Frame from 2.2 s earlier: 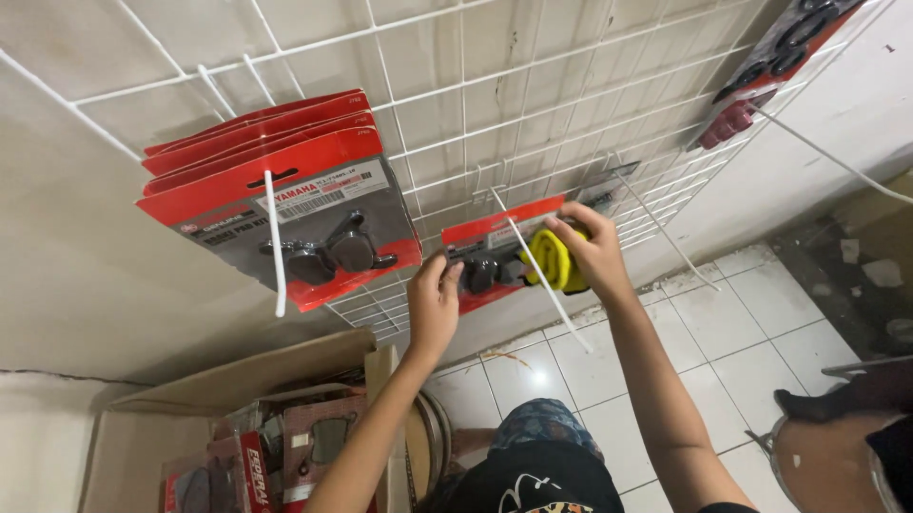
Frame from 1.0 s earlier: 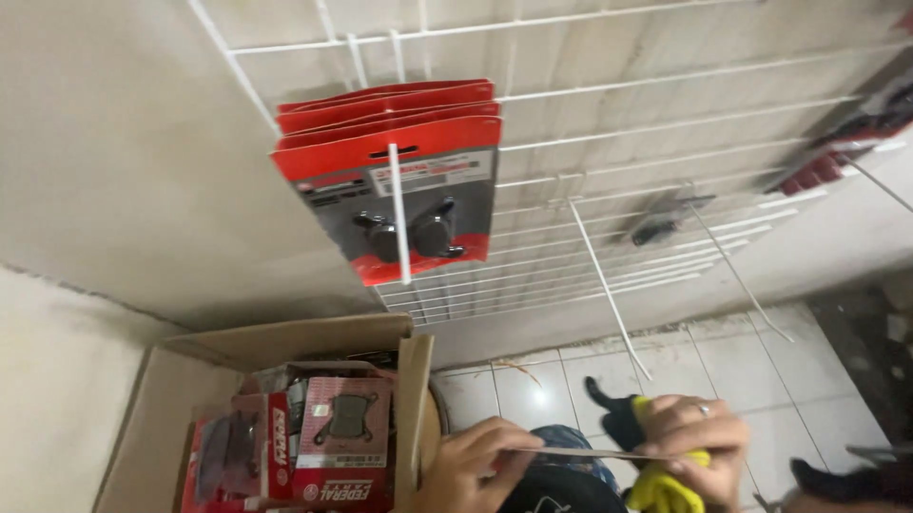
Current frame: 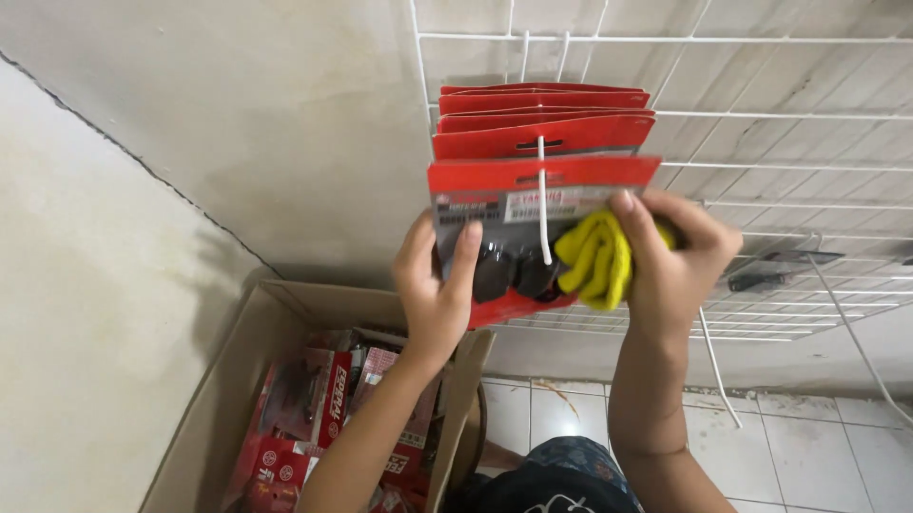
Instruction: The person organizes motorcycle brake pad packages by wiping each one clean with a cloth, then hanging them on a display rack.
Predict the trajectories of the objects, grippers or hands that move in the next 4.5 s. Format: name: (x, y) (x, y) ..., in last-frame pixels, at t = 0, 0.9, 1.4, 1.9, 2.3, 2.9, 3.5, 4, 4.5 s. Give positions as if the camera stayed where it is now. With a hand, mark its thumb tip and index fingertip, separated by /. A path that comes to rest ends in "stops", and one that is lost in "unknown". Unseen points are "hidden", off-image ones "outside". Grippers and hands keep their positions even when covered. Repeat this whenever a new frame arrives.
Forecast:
red and grey Yamaha brake pad package: (531, 235) outside stops
yellow and black cloth: (602, 259) (485, 467) (296, 422) (381, 392) (400, 398) (390, 404) (398, 393) (370, 424) (339, 426)
red Federal Parts brake pad package: (302, 396) (302, 396) (302, 396) (302, 396) (302, 396) (367, 411) (419, 475) outside (341, 512)
left hand: (474, 231)/(472, 219) (353, 401)/(364, 385) (278, 431)/(274, 414) (280, 454)/(276, 440) (315, 465)/(297, 441) (312, 454)/(298, 432) (328, 464)/(358, 452) outside outside
right hand: (622, 198)/(629, 199) (492, 412)/(476, 397) (291, 449)/(260, 400) (385, 396)/(359, 379) (405, 403)/(382, 393) (375, 417)/(384, 408) (396, 387)/(404, 411) (375, 444)/(349, 428) (337, 447)/(327, 404)

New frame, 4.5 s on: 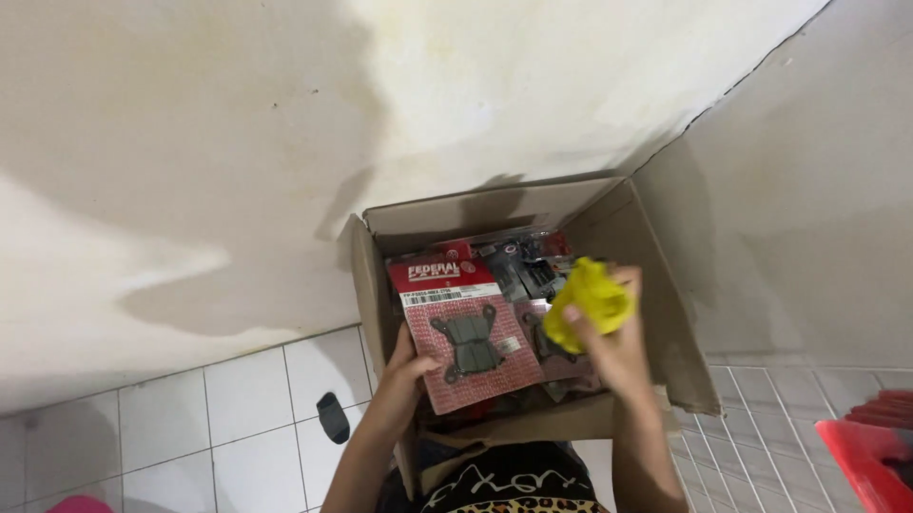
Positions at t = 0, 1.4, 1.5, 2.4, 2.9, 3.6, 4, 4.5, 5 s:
yellow and black cloth: (589, 304) (476, 341) (471, 368) (530, 349) (482, 388) (520, 345) (529, 360) (544, 361) (556, 358)
red Federal Parts brake pad package: (464, 328) (468, 302) (464, 304) (452, 297) (456, 290) (445, 306) (469, 332) (477, 337) (490, 353)
left hand: (441, 359)/(429, 313) (436, 332)/(438, 311) (427, 329)/(435, 309) (412, 328)/(426, 312) (411, 327)/(424, 309) (403, 330)/(421, 312) (418, 335)/(437, 329) (424, 338)/(442, 334) (438, 342)/(435, 321)
right hand: (571, 313)/(598, 282) (466, 360)/(469, 322) (461, 376)/(464, 339) (506, 362)/(539, 326) (476, 389)/(490, 354) (503, 348)/(521, 316) (512, 357)/(527, 323) (528, 372)/(532, 337) (542, 367)/(547, 330)

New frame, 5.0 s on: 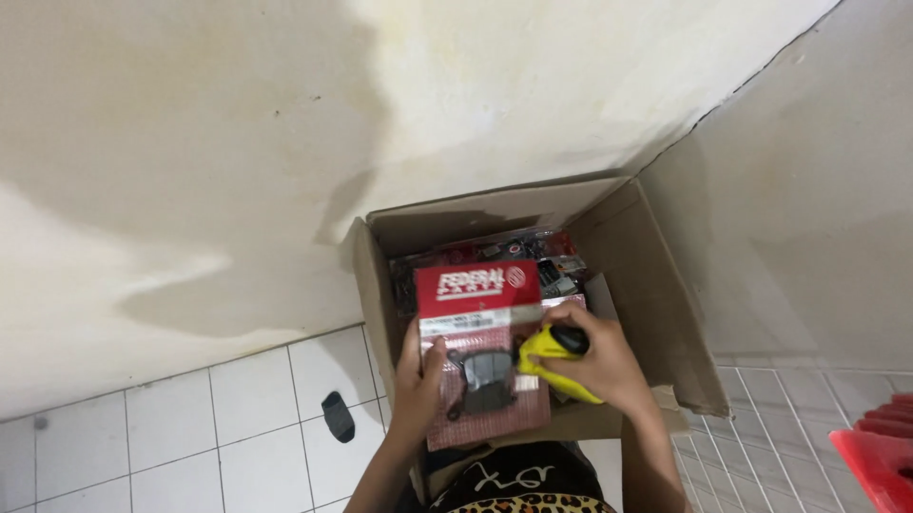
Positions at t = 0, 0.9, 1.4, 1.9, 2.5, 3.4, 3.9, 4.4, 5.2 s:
yellow and black cloth: (553, 353) (521, 348) (490, 335) (477, 300) (521, 271) (493, 283) (486, 350) (438, 381) (536, 326)
red Federal Parts brake pad package: (482, 353) (492, 361) (497, 368) (503, 372) (493, 358) (467, 341) (471, 343) (478, 330) (445, 303)
left hand: (434, 339)/(431, 318) (458, 347)/(443, 309) (482, 367)/(449, 303) (485, 366)/(459, 312) (484, 361)/(442, 300) (447, 341)/(403, 303) (405, 344)/(413, 299) (387, 335)/(429, 305) (415, 323)/(429, 311)
right hand: (539, 362)/(544, 325) (518, 360)/(516, 324) (484, 339)/(483, 314) (466, 312)/(473, 283) (504, 270)/(521, 253) (479, 296)/(491, 265) (502, 348)/(480, 317) (441, 400)/(435, 356) (520, 346)/(534, 319)

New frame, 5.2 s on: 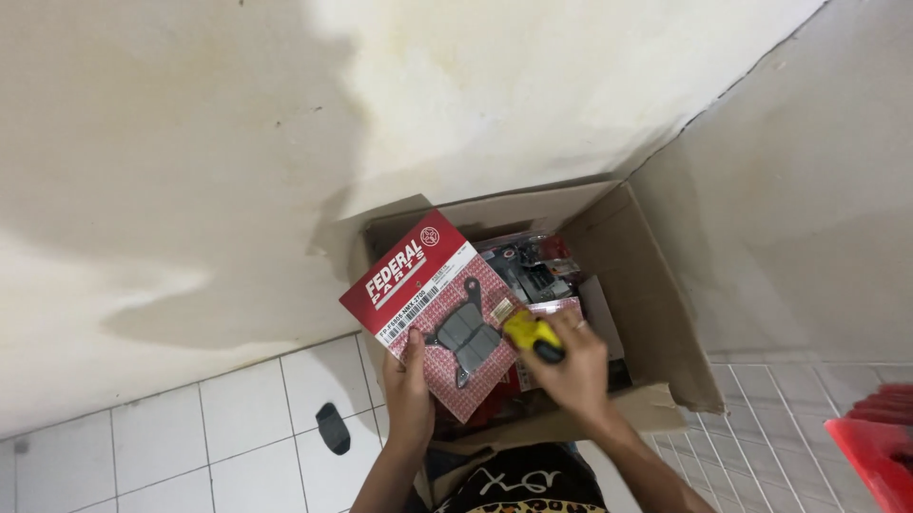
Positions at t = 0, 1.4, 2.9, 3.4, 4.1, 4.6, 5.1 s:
yellow and black cloth: (531, 335) (547, 377) (423, 416) (446, 439) (460, 355) (443, 371) (445, 386)
red Federal Parts brake pad package: (439, 313) (454, 326) (431, 324) (437, 331) (394, 329) (420, 327) (428, 331)
left hand: (411, 334)/(424, 322) (428, 346)/(437, 342) (375, 341)/(432, 320) (373, 341)/(437, 323) (345, 366)/(398, 332) (364, 363)/(419, 333) (363, 361)/(424, 333)
right hand: (515, 355)/(528, 328) (532, 368)/(539, 341) (433, 416)/(419, 388) (443, 423)/(442, 400) (464, 374)/(457, 337) (448, 380)/(457, 333) (460, 391)/(465, 336)

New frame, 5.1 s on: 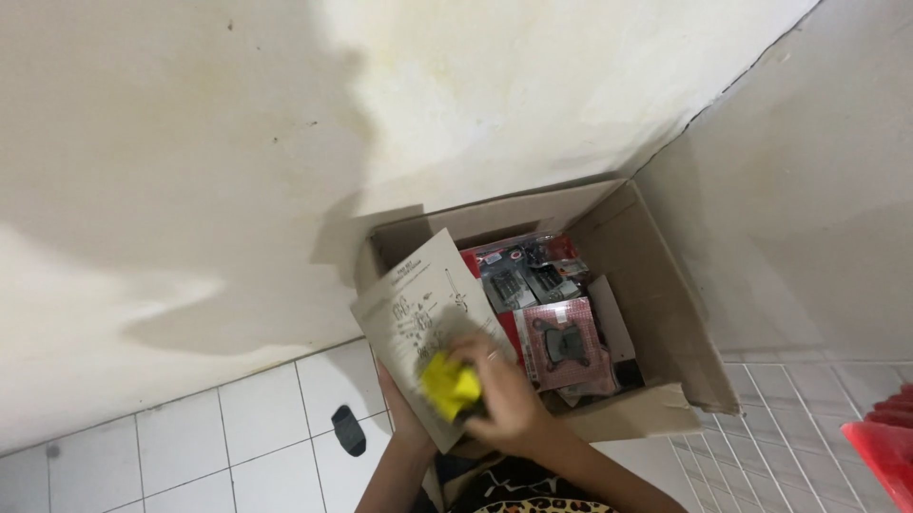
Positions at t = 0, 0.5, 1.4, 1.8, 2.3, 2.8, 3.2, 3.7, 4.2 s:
yellow and black cloth: (451, 385) (464, 406) (403, 414) (376, 393) (422, 296) (409, 293) (490, 355) (463, 339) (447, 337)
red Federal Parts brake pad package: (435, 331) (457, 362) (439, 346) (454, 347) (446, 366) (435, 359) (401, 346) (410, 350) (441, 357)
left hand: (372, 361)/(432, 332) (440, 425)/(477, 364) (386, 349)/(430, 323) (392, 345)/(435, 319) (389, 350)/(440, 319) (398, 344)/(409, 323) (347, 362)/(399, 321) (359, 334)/(409, 304) (372, 325)/(418, 305)
right hand: (466, 389)/(470, 336) (470, 403)/(467, 360) (413, 418)/(382, 396) (402, 384)/(370, 349) (430, 317)/(412, 271) (417, 322)/(400, 273) (504, 368)/(485, 319) (481, 357)/(459, 304) (461, 355)/(443, 303)

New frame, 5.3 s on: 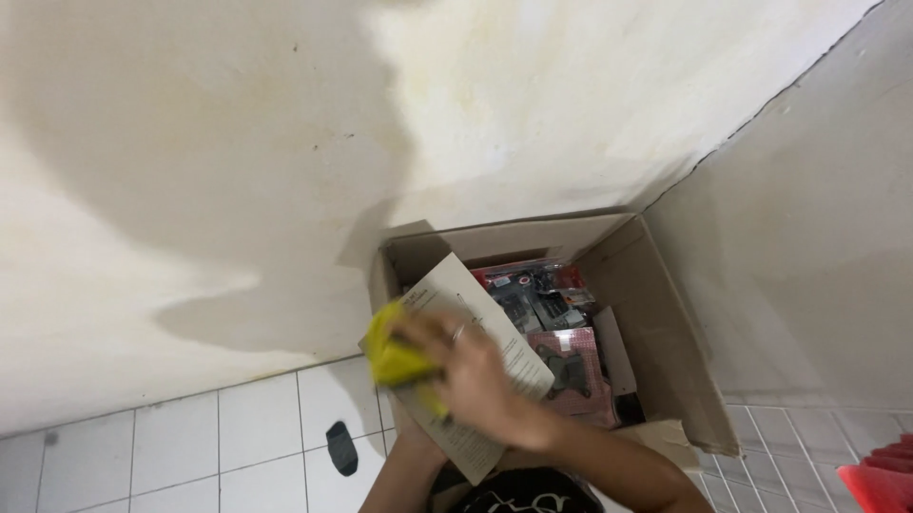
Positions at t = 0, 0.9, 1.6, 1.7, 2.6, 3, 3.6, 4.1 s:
yellow and black cloth: (398, 353) (469, 341) (481, 395) (508, 350) (410, 382) (417, 362) (435, 295) (403, 425)
red Federal Parts brake pad package: (459, 359) (421, 350) (423, 339) (401, 341) (447, 331) (455, 345) (456, 360) (424, 338)
left hand: (398, 351)/(447, 336) (386, 351)/(425, 322) (380, 345)/(429, 319) (371, 344)/(419, 321) (386, 351)/(438, 319) (446, 337)/(419, 344) (398, 343)/(454, 317) (376, 331)/(419, 312)
right hand: (410, 359)/(402, 313) (479, 378)/(461, 339) (484, 425)/(471, 399) (511, 393)/(496, 352) (408, 387)/(402, 362) (419, 367)/(420, 323) (436, 324)/(430, 274) (424, 413)/(396, 386)

